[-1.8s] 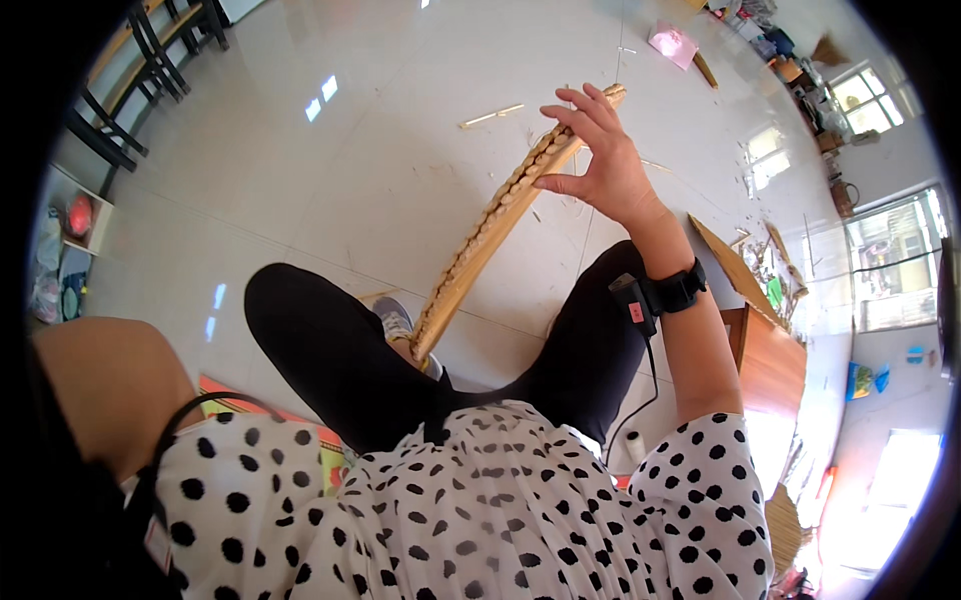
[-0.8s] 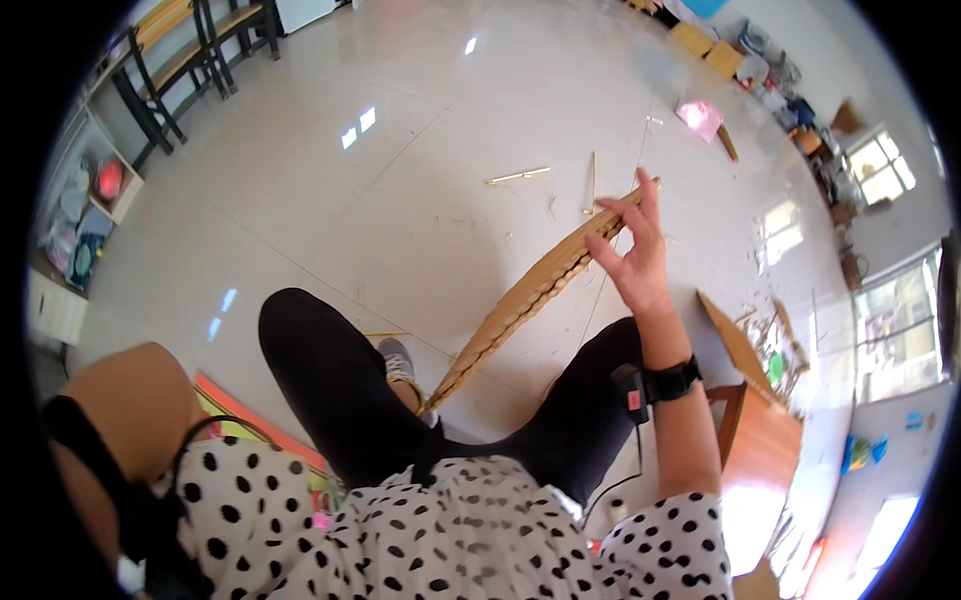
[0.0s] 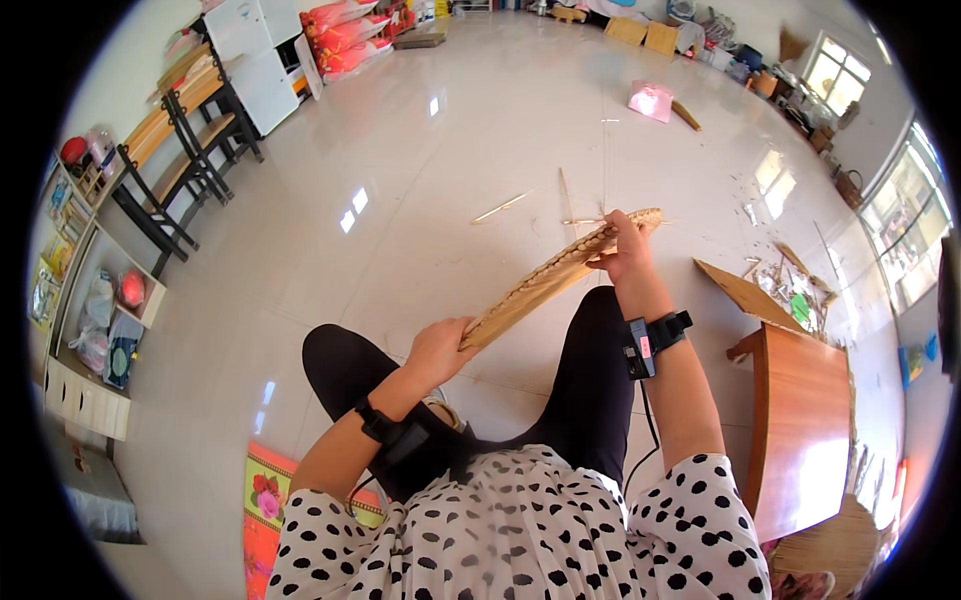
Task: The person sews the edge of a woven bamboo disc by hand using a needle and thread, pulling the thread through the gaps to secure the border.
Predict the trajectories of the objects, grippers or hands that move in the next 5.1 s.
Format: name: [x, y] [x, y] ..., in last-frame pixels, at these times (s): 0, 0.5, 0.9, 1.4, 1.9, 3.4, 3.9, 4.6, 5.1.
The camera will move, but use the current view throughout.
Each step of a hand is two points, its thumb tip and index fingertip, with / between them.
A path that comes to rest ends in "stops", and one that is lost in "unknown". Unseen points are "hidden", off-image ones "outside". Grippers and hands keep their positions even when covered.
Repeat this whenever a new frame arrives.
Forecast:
round woven bamboo disc: [548, 279] [571, 268] [565, 206] [560, 216] [560, 196] [462, 119] [497, 119] [484, 112] [508, 109]
left hand: [475, 351]/[470, 320] [449, 305]/[459, 282] [406, 324]/[422, 283] [465, 369]/[468, 312] [390, 288]/[376, 284] [266, 257]/[281, 242] [285, 231]/[305, 217] [282, 226]/[303, 215] unknown
right hand: [605, 213]/[629, 223] [650, 239]/[643, 234] [663, 295]/[656, 238] [641, 303]/[637, 245] [665, 279]/[661, 237] [663, 165]/[627, 157] [664, 182]/[634, 177] [652, 189]/[614, 194] [639, 190]/[605, 196]

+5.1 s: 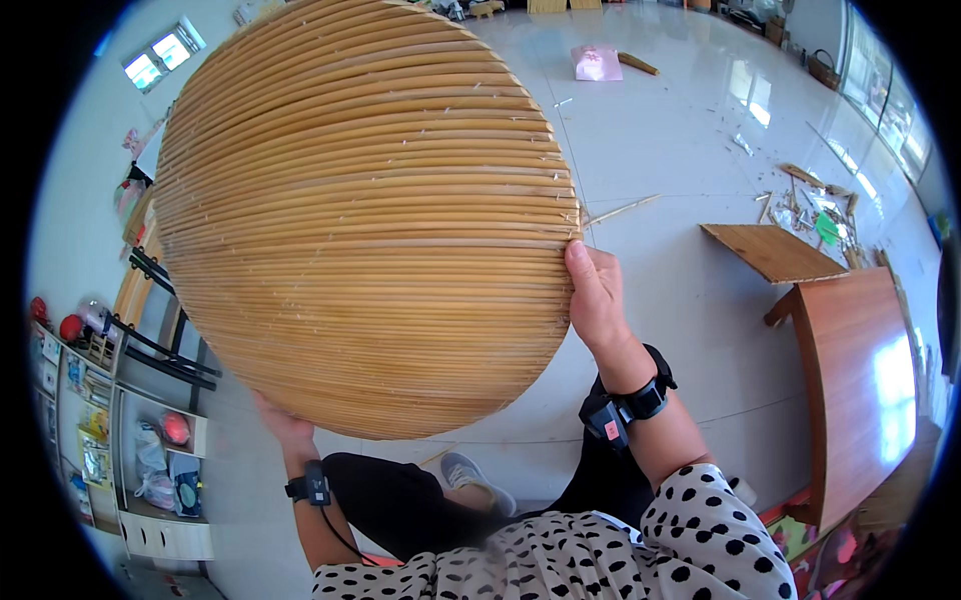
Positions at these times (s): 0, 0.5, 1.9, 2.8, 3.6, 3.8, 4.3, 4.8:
round woven bamboo disc: [366, 217] [378, 225] [416, 238] [372, 262] [439, 230] [443, 232] [471, 284] [449, 372]
right hand: [571, 242]/[536, 257] [596, 236]/[550, 243] [516, 285]/[508, 264] [484, 312]/[478, 293] [549, 243]/[531, 235] [550, 243]/[532, 235] [533, 251]/[530, 265] [476, 327]/[485, 320]

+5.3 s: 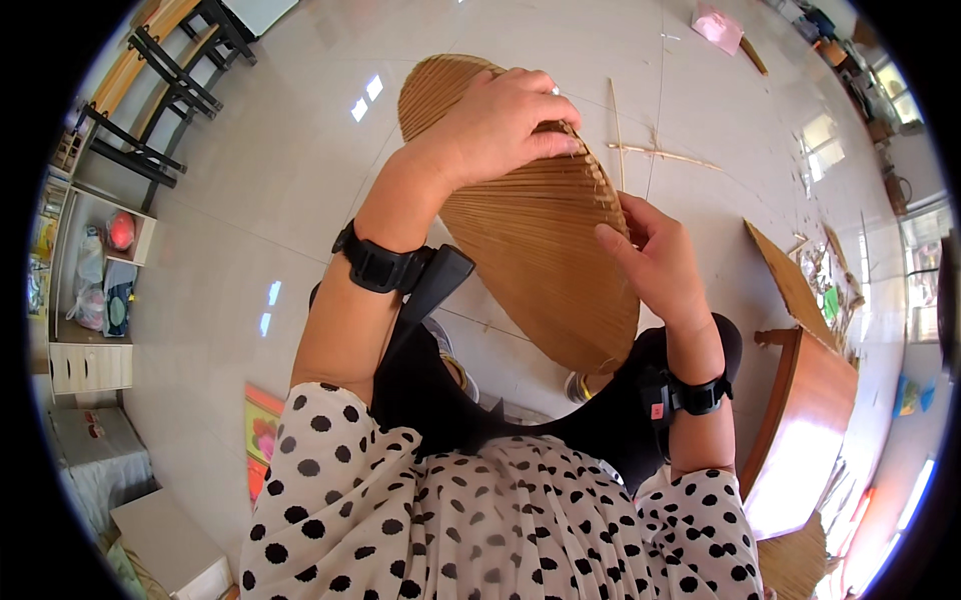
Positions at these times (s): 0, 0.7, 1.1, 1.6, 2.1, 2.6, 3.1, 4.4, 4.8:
round woven bamboo disc: [529, 217] [509, 203] [536, 210] [558, 229] [532, 147] [516, 115] [510, 93] stops
left hand: [568, 143]/[569, 127] [537, 124]/[544, 80] [476, 107]/[469, 75] [445, 123]/[436, 100] [340, 132]/[361, 144] [295, 132]/[326, 133] [282, 128]/[310, 125] [302, 126]/[313, 131] [296, 123]/[315, 121]
right hand: [601, 228]/[605, 196] [612, 196]/[611, 177] [637, 197]/[641, 186] [669, 201]/[676, 186] [758, 214]/[754, 186] [728, 201]/[725, 189] [712, 195]/[706, 191] [701, 193]/[698, 188] [702, 189]/[700, 189]

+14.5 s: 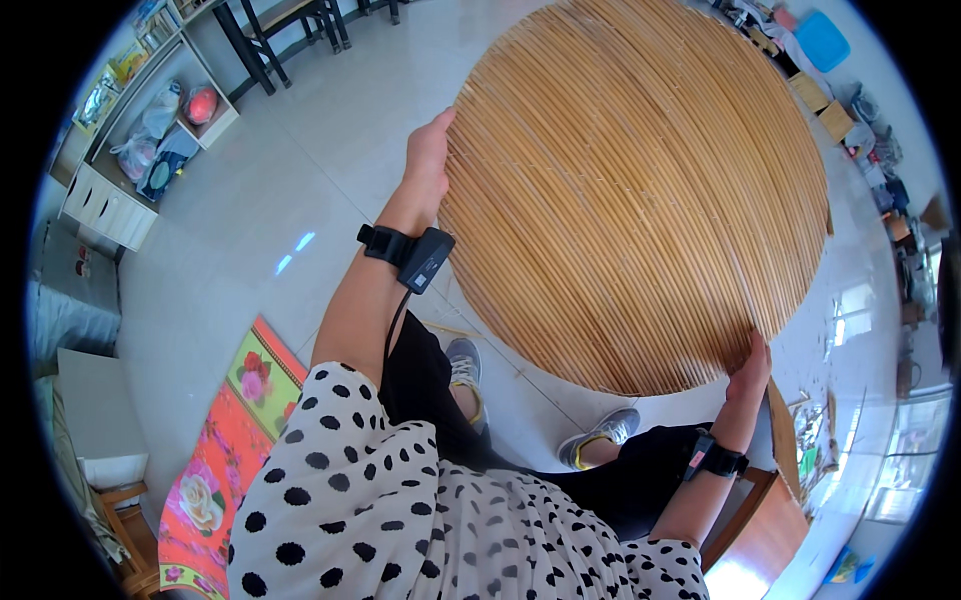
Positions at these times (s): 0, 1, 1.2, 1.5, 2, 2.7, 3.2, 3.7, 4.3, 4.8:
left hand: [449, 108]/[468, 117] [445, 107]/[467, 118] [447, 108]/[468, 118] [446, 108]/[466, 117] [471, 118]/[473, 130] [478, 121]/[475, 133] [474, 117]/[471, 129] [453, 112]/[468, 124] stops

